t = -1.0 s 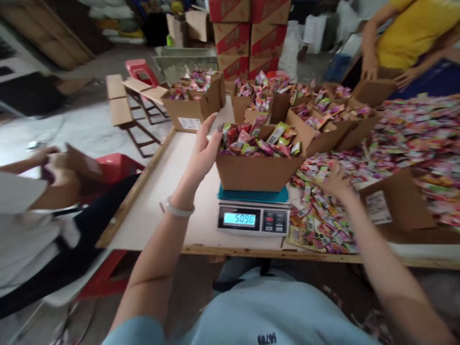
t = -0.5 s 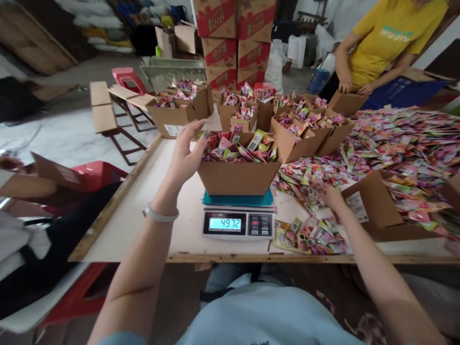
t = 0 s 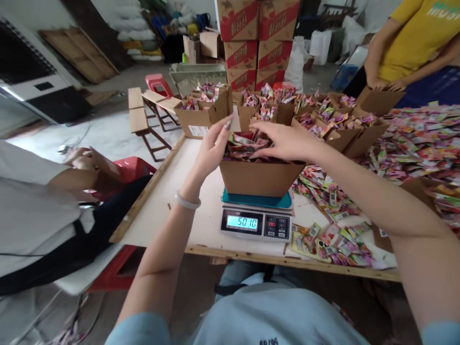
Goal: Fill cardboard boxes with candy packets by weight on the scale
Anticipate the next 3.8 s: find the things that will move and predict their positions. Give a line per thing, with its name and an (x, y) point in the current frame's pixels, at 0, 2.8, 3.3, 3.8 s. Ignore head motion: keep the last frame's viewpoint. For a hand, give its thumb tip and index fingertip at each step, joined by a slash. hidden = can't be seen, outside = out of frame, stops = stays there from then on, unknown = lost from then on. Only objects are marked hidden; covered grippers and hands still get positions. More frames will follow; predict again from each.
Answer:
small bunch of candy packets: hidden hidden (337, 200) (270, 125)
left hand: (228, 123)/(234, 115) (229, 125)/(240, 121) (231, 128)/(236, 120) (225, 118)/(234, 105)
right hand: (253, 137)/(252, 115) (315, 153)/(327, 142) (337, 188)/(337, 191) (284, 106)/(278, 115)

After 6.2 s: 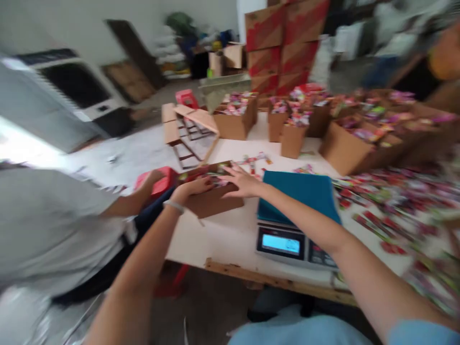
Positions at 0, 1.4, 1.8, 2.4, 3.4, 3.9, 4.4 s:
cardboard candy box with white label: hidden hidden (326, 177) (305, 171) stops

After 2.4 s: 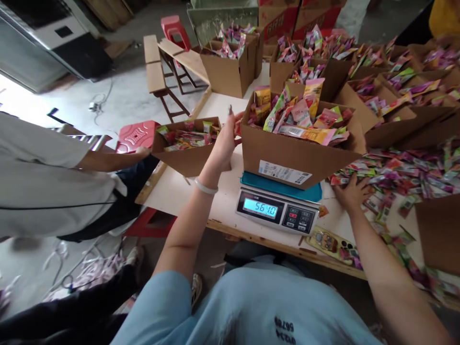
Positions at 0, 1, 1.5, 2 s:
right hand: (334, 181)/(351, 177) (346, 183)/(353, 168) (336, 181)/(344, 172) (371, 122)/(380, 114)

